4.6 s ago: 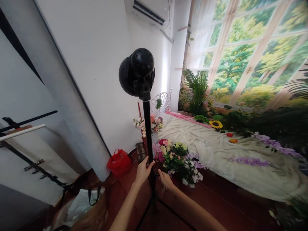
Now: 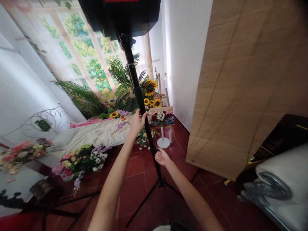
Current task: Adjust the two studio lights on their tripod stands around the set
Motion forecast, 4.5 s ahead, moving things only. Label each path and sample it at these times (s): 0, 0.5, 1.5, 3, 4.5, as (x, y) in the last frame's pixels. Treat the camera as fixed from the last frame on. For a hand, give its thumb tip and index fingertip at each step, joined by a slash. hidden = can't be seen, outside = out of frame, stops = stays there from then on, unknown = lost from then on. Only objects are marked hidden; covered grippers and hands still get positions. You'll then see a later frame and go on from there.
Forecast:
black studio light with red stripe on tripod stand: (141, 106) (143, 107) (148, 134) (149, 136) (148, 133)
left hand: (147, 113)/(144, 112) (147, 114)/(144, 111) (154, 146)/(151, 142) (153, 145)/(152, 143) (152, 143)/(151, 141)
right hand: (158, 148)/(161, 153) (156, 149)/(160, 154) (150, 134)/(151, 127) (158, 152)/(157, 149) (151, 146)/(149, 143)

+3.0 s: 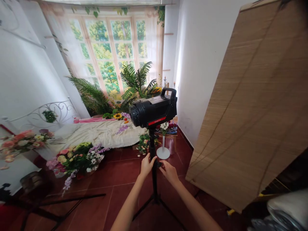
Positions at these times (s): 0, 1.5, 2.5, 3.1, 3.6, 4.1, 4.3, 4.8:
black studio light with red stripe on tripod stand: (153, 146) (152, 143) (150, 108) (150, 101) (150, 103) (150, 104) (151, 105) (150, 108)
left hand: (156, 157)/(155, 155) (155, 155)/(154, 152) (153, 122)/(152, 118) (152, 110)/(151, 105) (153, 146)/(154, 143) (153, 153)/(154, 151) stops
right hand: (160, 166)/(159, 162) (153, 158)/(151, 154) (149, 127)/(148, 124) (147, 114)/(147, 113) (146, 115)/(147, 114) (146, 114)/(146, 113) (150, 132)/(155, 120) (159, 164)/(158, 161)

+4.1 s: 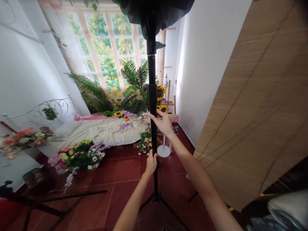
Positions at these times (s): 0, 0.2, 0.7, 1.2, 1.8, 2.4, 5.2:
left hand: (155, 153)/(156, 152) (155, 154)/(156, 151) (156, 153)/(156, 152) (156, 153)/(156, 151) (156, 153)/(156, 151) (156, 153)/(156, 150) outside
right hand: (149, 114)/(149, 113) (153, 133)/(157, 120) (161, 165)/(160, 161) (160, 162)/(161, 169) (162, 164)/(164, 166) (161, 163)/(160, 168) (25, 193)/(28, 200)

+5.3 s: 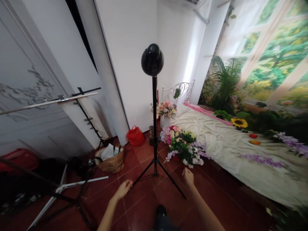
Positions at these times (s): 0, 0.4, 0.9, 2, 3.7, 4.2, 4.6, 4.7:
round-headed black lamp on tripod stand: (155, 116) (154, 113) (155, 106) (155, 104) (154, 101) (154, 111) (154, 115) (154, 116)
left hand: (136, 181)/(134, 185) (153, 119)/(153, 118) (155, 108)/(154, 106) (155, 108)/(155, 107) (154, 108)/(155, 107) (155, 116)/(155, 115) (155, 121)/(155, 119) (155, 123)/(155, 122)
right hand: (182, 167)/(180, 173) (161, 140)/(161, 140) (158, 138)/(158, 135) (159, 138)/(158, 134) unknown

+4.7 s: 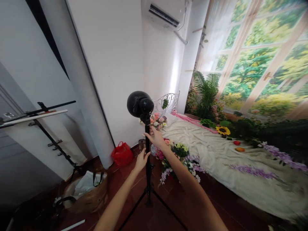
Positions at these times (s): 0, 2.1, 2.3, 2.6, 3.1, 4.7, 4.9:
round-headed black lamp on tripod stand: (148, 142) (148, 160) stops
left hand: (150, 153)/(149, 149) (149, 162)/(148, 158) stops
right hand: (145, 133)/(147, 129) (153, 163)/(154, 168) (153, 167)/(153, 167) (154, 165)/(153, 168) (153, 162)/(155, 166) (153, 167)/(156, 166) (156, 167)/(154, 166)

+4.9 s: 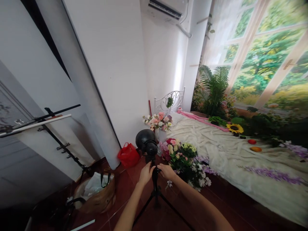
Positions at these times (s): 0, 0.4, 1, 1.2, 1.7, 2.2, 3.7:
round-headed black lamp on tripod stand: (154, 163) (153, 162) (153, 163) (154, 163) (153, 162) (154, 162) (150, 127)
right hand: (161, 173)/(159, 172) (158, 171)/(160, 174) (162, 167)/(162, 172) (159, 169)/(159, 174) (158, 168)/(158, 168) (149, 164)/(151, 164) (141, 101)/(143, 102)

